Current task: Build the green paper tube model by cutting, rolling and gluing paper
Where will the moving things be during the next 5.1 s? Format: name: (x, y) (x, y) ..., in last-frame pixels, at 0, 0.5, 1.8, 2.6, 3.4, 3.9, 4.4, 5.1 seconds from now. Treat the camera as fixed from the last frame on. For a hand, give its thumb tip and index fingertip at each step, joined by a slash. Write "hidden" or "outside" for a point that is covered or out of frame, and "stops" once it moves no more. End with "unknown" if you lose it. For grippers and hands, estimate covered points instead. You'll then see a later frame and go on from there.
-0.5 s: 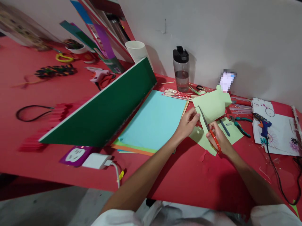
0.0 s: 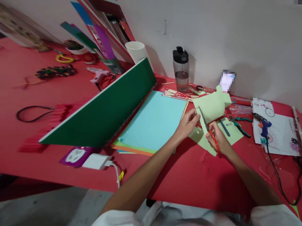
light green paper sheet: (210, 107) (213, 109) (212, 109) (212, 108) (212, 109) (214, 109) (213, 109) (214, 111)
left hand: (201, 114)/(196, 120) (205, 118)/(200, 123) (204, 116)/(199, 122) (203, 116)/(199, 122) (203, 116)/(200, 122) (206, 118)/(202, 125) (206, 119)/(202, 125) (203, 116)/(199, 122)

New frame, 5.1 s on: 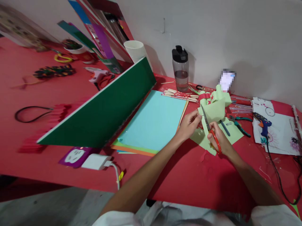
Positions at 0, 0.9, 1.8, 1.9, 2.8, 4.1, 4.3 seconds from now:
scissors with red and yellow handles: (209, 129) (210, 129) (212, 127) (213, 126) (235, 136) (238, 146) (238, 146)
light green paper sheet: (214, 111) (215, 112) (219, 114) (220, 114) (218, 120) (213, 124) (215, 123)
narrow light green paper strip: (204, 125) (205, 126) (206, 130) (204, 130) (189, 118) (189, 118) hidden
left hand: (203, 115)/(199, 122) (205, 117)/(200, 124) (207, 121)/(203, 127) (203, 120)/(200, 125) (207, 124)/(204, 128) (203, 116)/(197, 120) (202, 117)/(198, 117)
right hand: (204, 134)/(210, 132) (204, 132)/(211, 131) (205, 131)/(213, 130) (206, 131)/(213, 130) (225, 149)/(218, 134) (218, 125)/(217, 125) (220, 122)/(220, 123)

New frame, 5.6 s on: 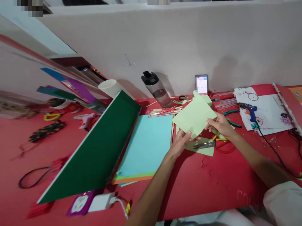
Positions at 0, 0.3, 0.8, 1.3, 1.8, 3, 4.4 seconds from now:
scissors with red and yellow handles: (214, 143) (214, 143) (214, 143) (214, 143) (212, 146) (202, 119) (183, 136)
light green paper sheet: (194, 117) (193, 117) (187, 121) (173, 116) (174, 116) (187, 126) (169, 119)
left hand: (191, 131)/(193, 128) (190, 125)/(191, 128) (191, 128)/(196, 139) (181, 122)/(187, 129) (182, 121)/(188, 127) (196, 131)/(198, 144) (180, 122)/(189, 130)
right hand: (204, 121)/(203, 116) (202, 123)/(201, 119) (199, 125)/(199, 124) (227, 145)/(211, 135) (224, 139)/(212, 139) (201, 125)/(207, 116) (191, 140)/(194, 137)

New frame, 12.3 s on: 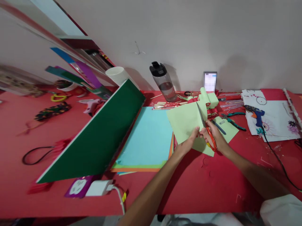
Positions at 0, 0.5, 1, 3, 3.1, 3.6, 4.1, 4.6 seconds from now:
scissors with red and yellow handles: (206, 126) (208, 125) (209, 125) (211, 124) (211, 124) (211, 124) (214, 128) (216, 144)
light green paper sheet: (185, 121) (189, 123) (189, 123) (193, 125) (193, 125) (194, 126) (172, 116) (192, 121)
wider light green paper strip: (204, 110) (207, 109) (208, 109) hidden hidden hidden (210, 111) (210, 111)
left hand: (197, 126)/(200, 138) (202, 128)/(203, 140) (202, 128)/(201, 141) (208, 130)/(204, 145) (208, 130)/(204, 145) (205, 131)/(205, 145) (187, 120)/(187, 129) (195, 130)/(191, 142)
right hand: (199, 130)/(200, 129) (204, 126)/(199, 125) (203, 125)/(202, 127) (207, 122)/(201, 123) (207, 122)/(201, 123) (209, 122)/(202, 122) (206, 134)/(211, 132) (221, 149)/(218, 145)

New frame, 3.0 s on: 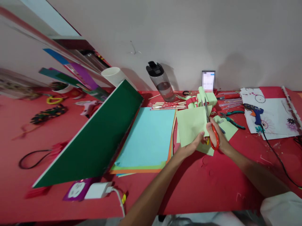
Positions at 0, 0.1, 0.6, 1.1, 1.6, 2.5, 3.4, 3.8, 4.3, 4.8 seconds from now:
scissors with red and yellow handles: (209, 123) (209, 123) (210, 123) (213, 128) (215, 143) (223, 140) stops
light green paper sheet: (192, 125) (192, 125) (193, 126) (170, 116) (191, 121) (204, 139) (204, 139) (211, 128) (218, 122) (218, 114)
left hand: (206, 129)/(203, 144) (207, 129)/(204, 145) (204, 131)/(205, 145) (185, 120)/(186, 129) (194, 130)/(190, 142) (202, 146)/(196, 150) (196, 129)/(199, 129) (207, 118)/(208, 117) (211, 115)/(220, 110) (202, 111)/(219, 105)
right hand: (205, 122)/(199, 122) (206, 121)/(199, 123) (207, 121)/(201, 122) (205, 133)/(210, 131) (220, 148)/(218, 144) (207, 132)/(204, 130) (206, 128)/(197, 129) (215, 119)/(206, 122) (225, 111)/(218, 114) (221, 112)/(218, 102)

